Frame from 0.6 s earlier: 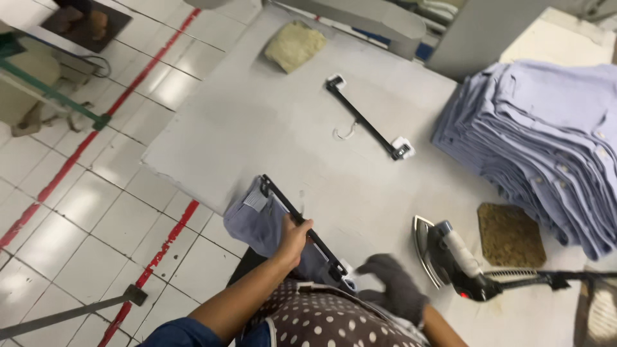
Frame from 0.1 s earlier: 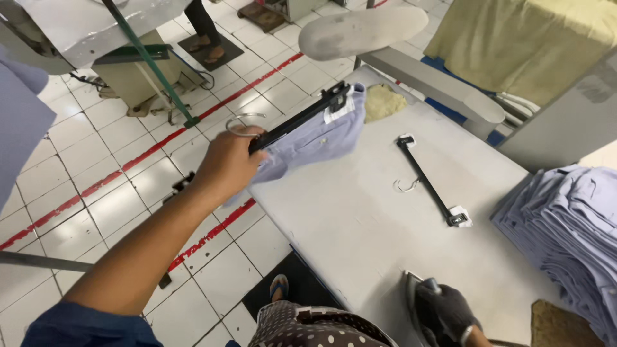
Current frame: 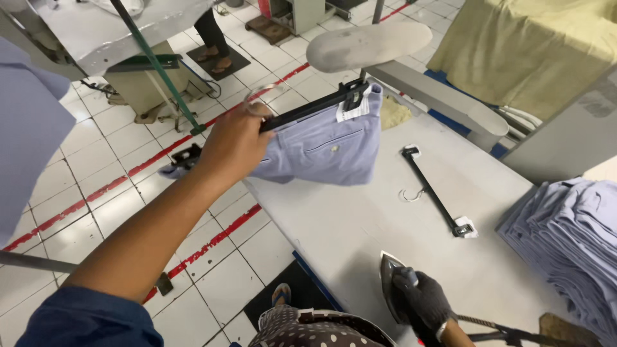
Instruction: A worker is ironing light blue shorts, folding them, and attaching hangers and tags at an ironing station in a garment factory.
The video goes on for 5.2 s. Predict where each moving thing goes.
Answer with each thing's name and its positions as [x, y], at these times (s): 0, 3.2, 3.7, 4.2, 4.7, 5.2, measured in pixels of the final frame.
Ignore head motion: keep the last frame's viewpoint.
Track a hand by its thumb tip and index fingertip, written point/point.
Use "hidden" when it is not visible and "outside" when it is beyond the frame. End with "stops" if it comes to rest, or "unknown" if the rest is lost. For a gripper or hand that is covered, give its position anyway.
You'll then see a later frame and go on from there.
light blue shorts with green sticker: hidden outside outside [478, 204] [386, 230] [435, 176]
steam iron with wrapped handle: [405, 294] outside outside stops
left hand: [271, 138]/[268, 125] outside [608, 218]/[615, 222] unknown
right hand: [396, 282]/[401, 289] outside outside [459, 297]/[456, 287] [406, 329]/[414, 325] [493, 260]/[503, 258]

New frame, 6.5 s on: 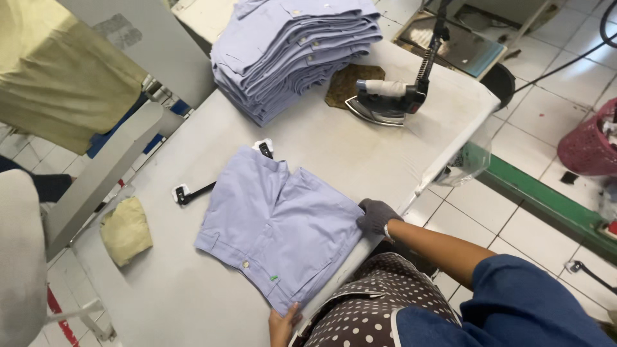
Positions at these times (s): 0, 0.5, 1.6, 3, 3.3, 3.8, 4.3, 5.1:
steam iron with wrapped handle: [384, 102] [384, 102] [384, 102] [384, 102] [384, 102] [376, 101] [315, 198] [316, 171]
left hand: [297, 304]/[287, 299] [281, 230]/[278, 215] [296, 197]/[287, 184] [320, 225]/[316, 208] [370, 222]/[355, 204] [359, 204]/[341, 190] [305, 180]/[315, 175] [271, 189]/[274, 190]
right hand: [360, 223]/[361, 216] [361, 232]/[360, 223] [299, 174]/[307, 174] [364, 216]/[367, 213] [379, 210]/[376, 203] [369, 110]/[375, 94] [305, 211]/[303, 201] [307, 179]/[317, 167]

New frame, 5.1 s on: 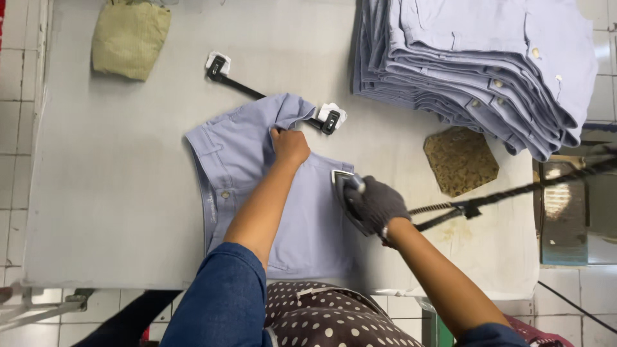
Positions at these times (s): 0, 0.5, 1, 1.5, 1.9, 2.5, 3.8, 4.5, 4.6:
light blue shorts with green sticker: [270, 191] [267, 189] [265, 195] [268, 188] [269, 188] [267, 190] [257, 267] [252, 342] [257, 315]
steam iron with wrapped handle: [359, 202] [368, 222] [339, 255] [349, 251] [361, 252] [369, 236] [437, 222] stops
left hand: [300, 149]/[300, 152] [340, 301]/[346, 272] [355, 307]/[361, 301] [217, 234]/[208, 245] [215, 236]/[207, 248] [220, 219]/[214, 221] [175, 280]/[174, 277] [183, 340]/[193, 331] [175, 305]/[180, 304]
right hand: [344, 201]/[362, 194] [362, 231]/[371, 213] [318, 282]/[321, 264] [334, 290]/[335, 271] [345, 288]/[345, 271] [351, 255]/[353, 232] [325, 212]/[334, 214] [348, 327]/[340, 316] [350, 286]/[339, 278]

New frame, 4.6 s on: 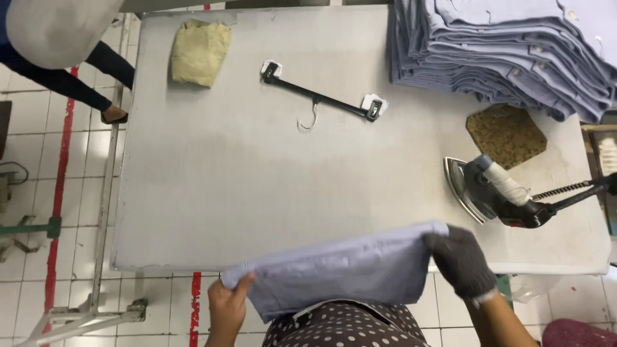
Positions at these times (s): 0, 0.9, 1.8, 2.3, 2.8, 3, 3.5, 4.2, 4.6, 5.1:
light blue shorts with green sticker: [337, 272] [327, 219] [320, 215] [316, 224] [320, 221] [320, 220] [315, 220] [318, 222] [314, 223] [313, 222]
steam iron with wrapped handle: [492, 191] [492, 191] [492, 191] [492, 191] [492, 191] [492, 191] [492, 191] [494, 197] [416, 192] [393, 219]
left hand: [253, 278]/[255, 279] [362, 175]/[361, 161] [353, 272]/[363, 242] [356, 208]/[357, 189] [369, 156]/[365, 154] [368, 159]/[365, 151] [374, 267]/[369, 248] [385, 264]/[381, 244] [392, 267]/[389, 242] [366, 268]/[366, 272]
right hand: [423, 242]/[408, 242] [373, 252]/[376, 236] [389, 242]/[395, 239] [383, 242]/[397, 239] [377, 254]/[386, 243] [387, 250]/[392, 239] [388, 240]/[392, 235] [452, 200]/[449, 189] [407, 198]/[410, 181] [400, 257]/[387, 246]

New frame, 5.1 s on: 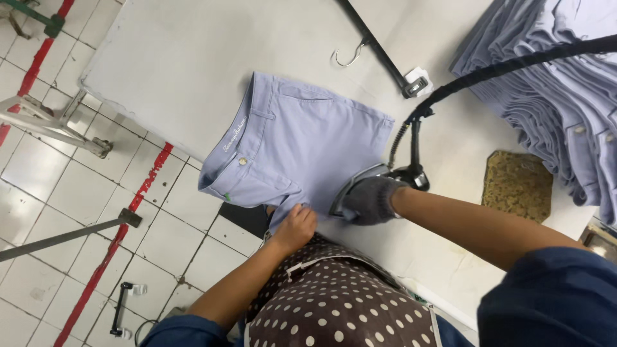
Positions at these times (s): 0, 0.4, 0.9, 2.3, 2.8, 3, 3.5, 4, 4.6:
light blue shorts with green sticker: [294, 154] [299, 160] [299, 158] [300, 154] [295, 162] [264, 181] [102, 239] [220, 231] [282, 187]
steam iron with wrapped handle: [368, 193] [360, 168] [391, 138] [355, 182] [454, 199] stops
left hand: [316, 221]/[314, 225] [304, 152]/[299, 141] [275, 83]/[266, 96] [258, 121]/[253, 130] [245, 201]/[250, 207] [212, 226]/[227, 230] outside [107, 226]/[86, 227] [222, 93]/[207, 74]
right hand: [352, 228]/[347, 212] [337, 169]/[354, 165] [373, 130]/[386, 122] [330, 185]/[341, 176] [350, 196]/[366, 151] [228, 280]/[208, 222] [184, 269]/[164, 259] [284, 260]/[288, 252] [369, 148]/[371, 139]

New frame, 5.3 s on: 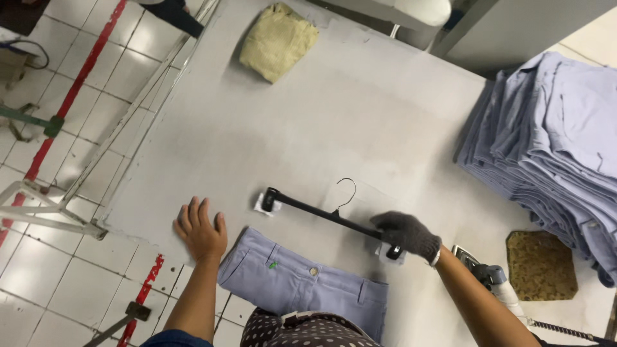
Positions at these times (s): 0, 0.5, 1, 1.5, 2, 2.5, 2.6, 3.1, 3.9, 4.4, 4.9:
black clip hanger: [335, 218] [325, 228] [328, 241] [325, 241] [322, 241] [324, 242] [323, 242] [332, 250] [327, 253] [323, 257] [320, 269]
left hand: [221, 220]/[206, 207] [249, 233]/[243, 227] [258, 239]/[259, 231] [252, 239]/[261, 235] [255, 240]/[261, 235] [251, 236]/[245, 226] [249, 232]/[247, 223] [389, 278]/[392, 265] [387, 275]/[390, 271] [385, 287]/[388, 282] [377, 302]/[379, 298]
right hand: [384, 245]/[372, 230] [262, 218]/[269, 192] [268, 220]/[269, 213] [261, 219]/[264, 214] [262, 223]/[263, 217] [259, 226]/[256, 221] [258, 228]/[255, 220] [377, 298]/[391, 295] [385, 317]/[386, 305] stops

